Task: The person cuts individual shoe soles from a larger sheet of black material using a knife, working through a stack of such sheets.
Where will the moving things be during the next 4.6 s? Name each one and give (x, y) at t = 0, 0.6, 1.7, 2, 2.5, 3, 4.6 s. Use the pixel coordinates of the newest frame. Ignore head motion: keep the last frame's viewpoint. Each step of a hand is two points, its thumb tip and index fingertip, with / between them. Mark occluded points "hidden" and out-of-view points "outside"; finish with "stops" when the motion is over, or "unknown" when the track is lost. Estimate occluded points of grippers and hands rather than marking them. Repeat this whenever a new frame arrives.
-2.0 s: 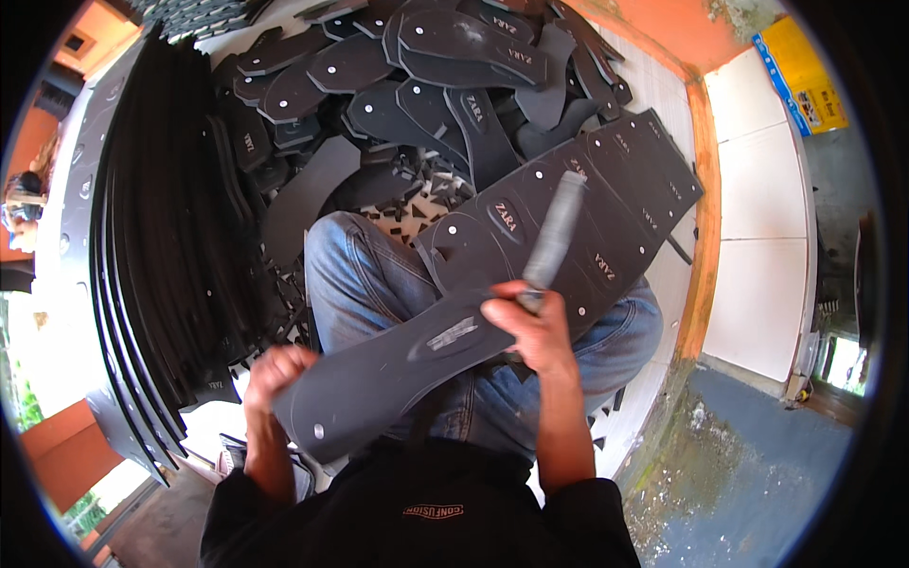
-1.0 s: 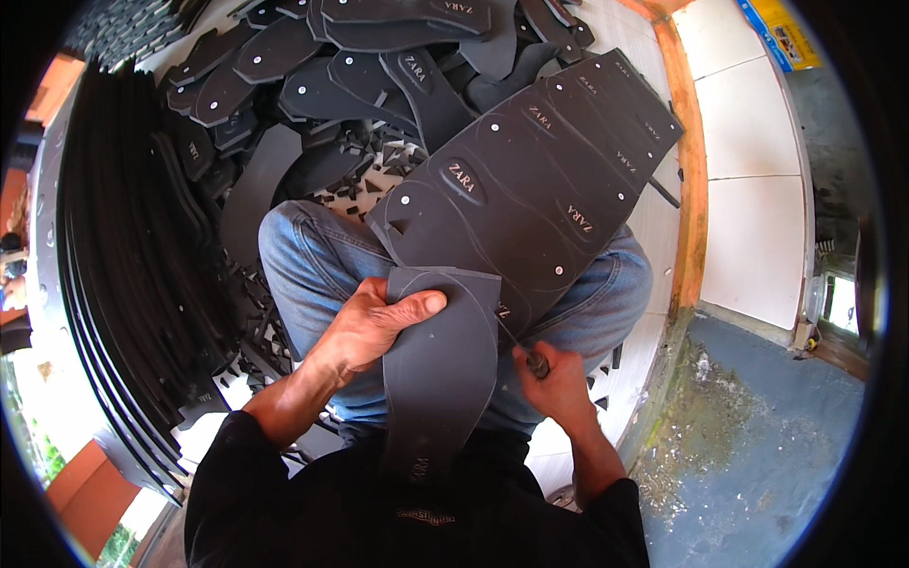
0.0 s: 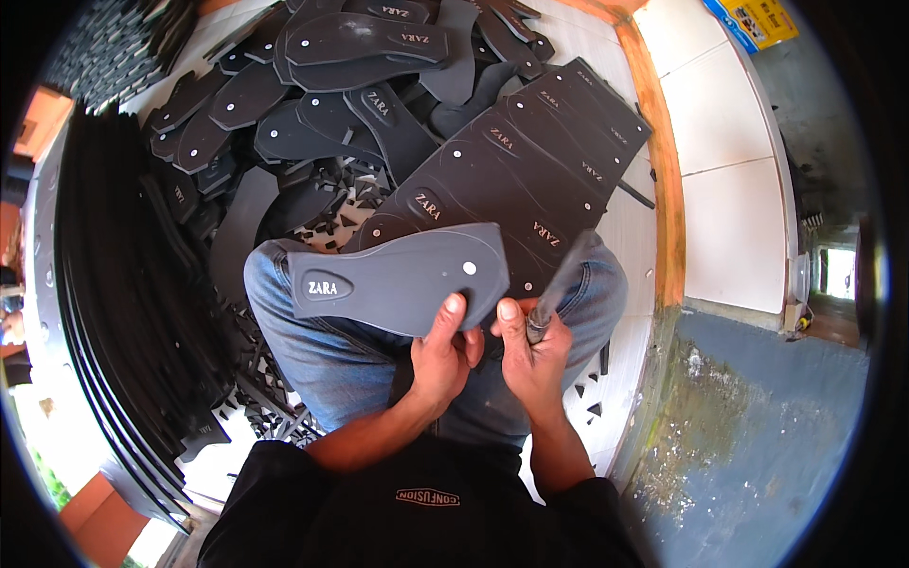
knife: (557, 291) (500, 313) (497, 362) (498, 306) (477, 361) (470, 333) (517, 262)
black ZARA sole: (401, 281) (387, 289) (390, 336) (385, 339) (374, 383) (392, 396) (396, 317)
left hand: (449, 299)/(468, 301) (445, 308)/(452, 312) (427, 384)/(430, 385) (420, 386)/(426, 377) (380, 297)/(388, 304) (427, 322)/(426, 319) (446, 345)/(453, 351)
right hand: (501, 304)/(508, 319) (495, 324)/(505, 343) (488, 374)/(499, 374) (475, 351)/(475, 365) (461, 370)/(486, 387) (456, 329)/(476, 339) (500, 291)/(512, 311)

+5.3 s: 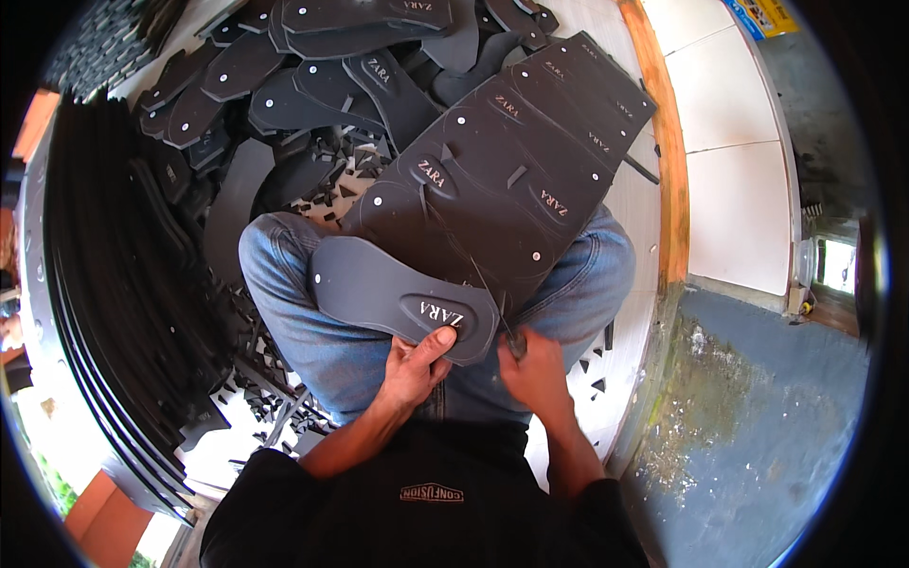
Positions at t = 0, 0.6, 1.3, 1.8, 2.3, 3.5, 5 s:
knife: (497, 312) (548, 289) (567, 322) (500, 373) (491, 365) hidden hidden
black sheet of embossed soles: (507, 170) (507, 170) (495, 173) (477, 206) (468, 216) (465, 215) (501, 170)
black ZARA sole: (403, 295) (236, 38) stops
left hand: (451, 329)/(451, 328) (300, 149)/(307, 136) (429, 279)/(428, 268) (392, 297)/(411, 318) (397, 307)/(410, 330) (404, 308)/(416, 331) (392, 360)/(395, 371)
right hand: (502, 340)/(515, 348) (523, 310)/(529, 328) (539, 330)/(538, 345) (499, 400)/(494, 394) (488, 382)/(488, 384) (426, 334)/(428, 309) (333, 185)/(340, 196)

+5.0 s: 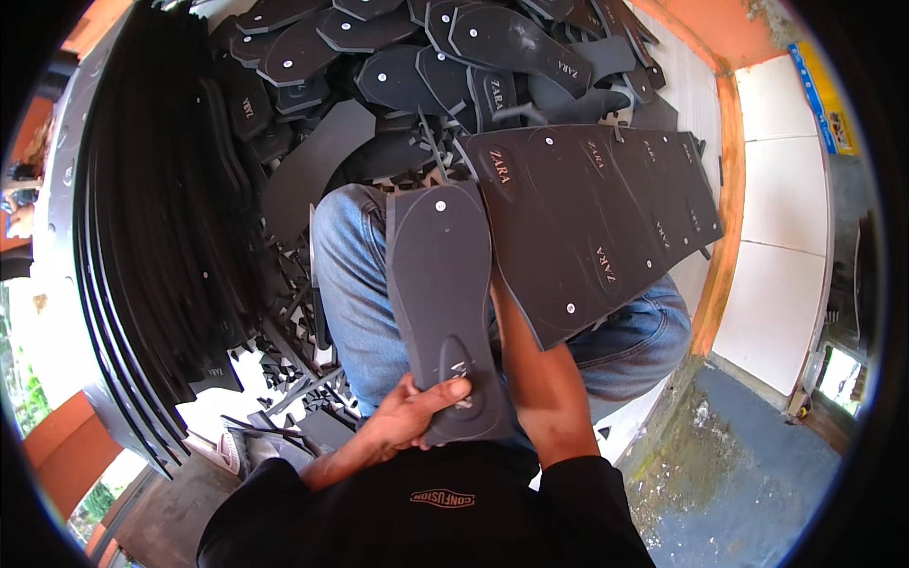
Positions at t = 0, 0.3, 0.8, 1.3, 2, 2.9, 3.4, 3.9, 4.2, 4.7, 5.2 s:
knife: hidden (519, 245) (540, 361) (603, 246) (583, 364) (544, 395) (545, 418) (536, 413) (539, 401) (541, 409) (541, 393)
black ZARA sole: (447, 310) (420, 312) (471, 384) (485, 386) (516, 277) (476, 324) (483, 338) (480, 347) (480, 352) (480, 366) (486, 379)
left hand: (463, 374)/(451, 382) (413, 398)/(426, 368) (488, 286)/(487, 293) (512, 288)/(508, 299) (563, 323)/(558, 331) (464, 343)/(472, 332) (491, 365)/(488, 344) (488, 391)/(485, 364) (484, 401)/(481, 373) (484, 421)/(486, 385) (490, 436)/(497, 401)
right hand: (435, 178)/(435, 190) (458, 274)/(451, 288) (531, 365)/(547, 384) (566, 287)/(559, 303) (571, 371)/(576, 394) (537, 398)/(548, 409) (540, 419)/(549, 427) (533, 420)/(542, 423) (532, 405)/(544, 406) (530, 413)/(542, 413) (513, 375)/(520, 366)

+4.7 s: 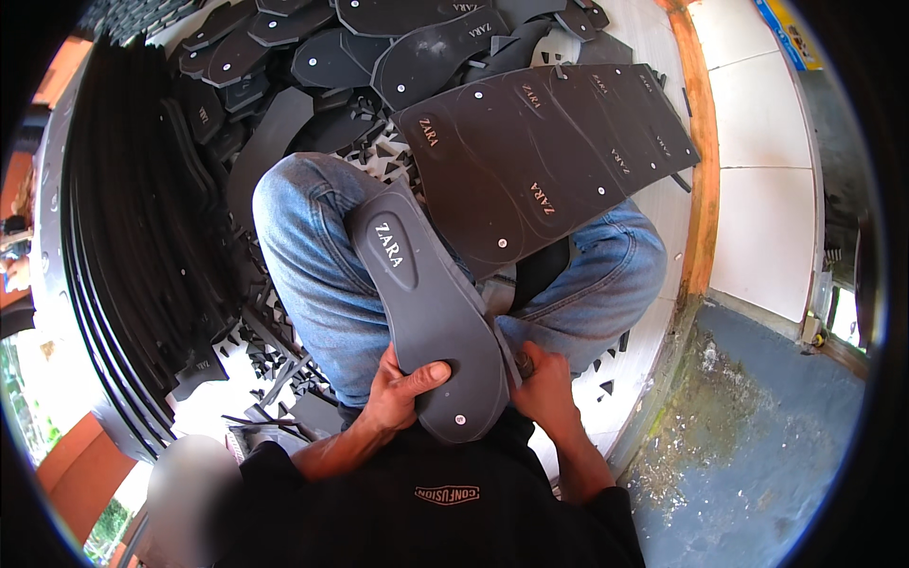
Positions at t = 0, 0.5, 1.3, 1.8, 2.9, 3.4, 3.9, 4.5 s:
knife: (520, 361) (515, 341) (504, 305) (494, 317) (490, 238) (505, 288) (594, 266) (524, 308)
black ZARA sole: (433, 312) (442, 326) (444, 346) (450, 350) (422, 334) (439, 334) (368, 109) (422, 224)
thin black offcut strip: (500, 341) (508, 340) (533, 338) (523, 351) (553, 184) stops
left hand: (444, 370)/(444, 334) (453, 388)/(459, 350) (434, 313)/(435, 290) (446, 320)/(442, 296) (422, 227)/(417, 231) (462, 244)/(455, 255) (378, 201)/(375, 188) (479, 281)/(478, 276)
right hand: (508, 366)/(523, 365) (482, 325)/(489, 316) (496, 314)/(511, 324) (482, 327)/(493, 330) (445, 283)/(470, 307) (493, 295)/(511, 305) (561, 275)/(566, 300) (524, 317)/(533, 334)

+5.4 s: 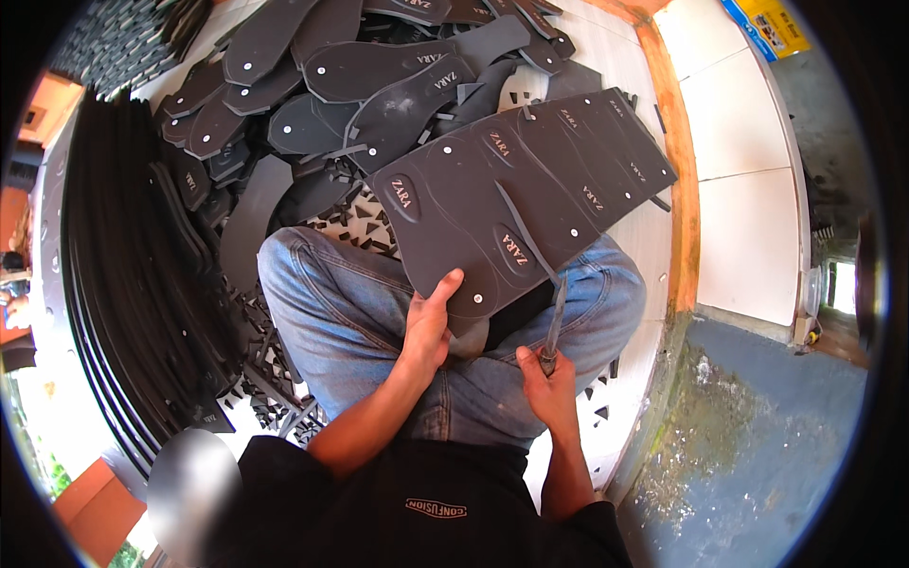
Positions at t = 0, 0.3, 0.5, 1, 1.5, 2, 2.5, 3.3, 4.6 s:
knife: (554, 329) (509, 385) (504, 401) (491, 399) (480, 379) hidden hidden hidden (495, 228)
black sheet of embossed soles: (517, 192) (494, 235) (485, 247) (475, 255) (466, 252) (458, 248) (452, 249) (445, 249) (509, 205)
thin black offcut strip: (527, 234) (501, 266) (496, 280) (485, 284) (480, 283) (477, 280) (477, 283) (481, 279) (518, 226)
left hand: (452, 273)/(452, 269) (418, 314)/(423, 306) (412, 329)/(418, 321) (410, 342)/(413, 330) (408, 346)/(412, 333) (408, 347)/(412, 336) (410, 347)/(416, 337) (413, 341)/(421, 337) (328, 411)/(351, 376)
right hand: (521, 351)/(528, 368) (496, 404)/(511, 417) (490, 413)/(504, 425) (483, 404)/(492, 416) (470, 382)/(476, 382) (447, 359)/(447, 329) (445, 338)/(449, 301) (406, 279)/(418, 253) (489, 248)/(427, 266)

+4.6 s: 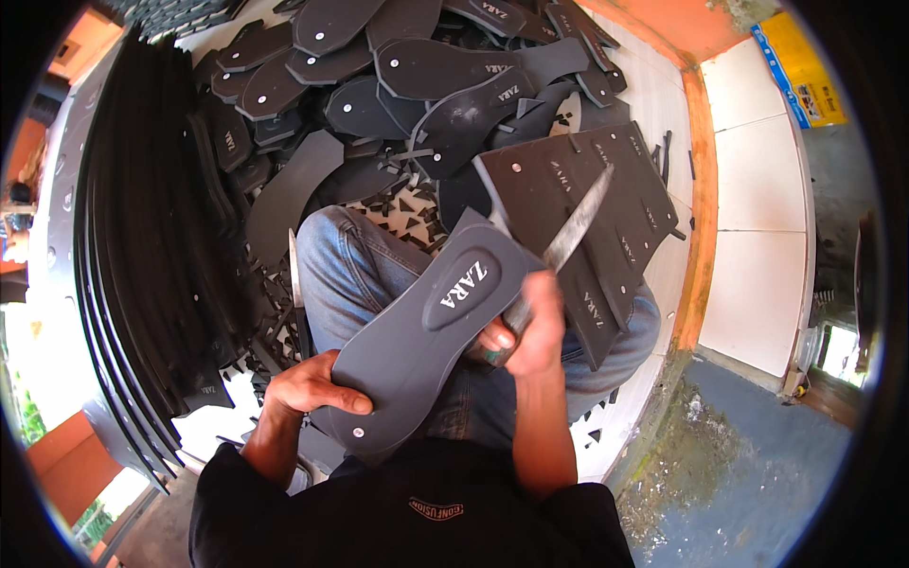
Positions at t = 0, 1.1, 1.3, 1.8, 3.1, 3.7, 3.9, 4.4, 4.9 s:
knife: (560, 248) (526, 380) (534, 351) (531, 312) (534, 360) (531, 373) (583, 397) (506, 367) (560, 299)
black ZARA sole: (423, 334) (459, 398) (471, 402) (473, 402) (453, 304) (420, 333) (418, 339) (435, 383) (421, 344)
left hand: (359, 400)/(382, 368) (476, 334)/(473, 333) (487, 342)/(482, 343) (492, 347)/(490, 337) (488, 341)/(487, 346) (385, 263)/(400, 264) (361, 234)/(371, 240) (444, 300)/(451, 308) (372, 250)/(382, 252)
right hand: (550, 266)/(490, 272) (521, 387)/(537, 400) (520, 354)/(530, 352) (516, 336)/(523, 325) (530, 359)/(536, 374) (492, 398)/(502, 406) (558, 385)/(548, 398) (501, 376)/(514, 384) (539, 313)/(544, 327)

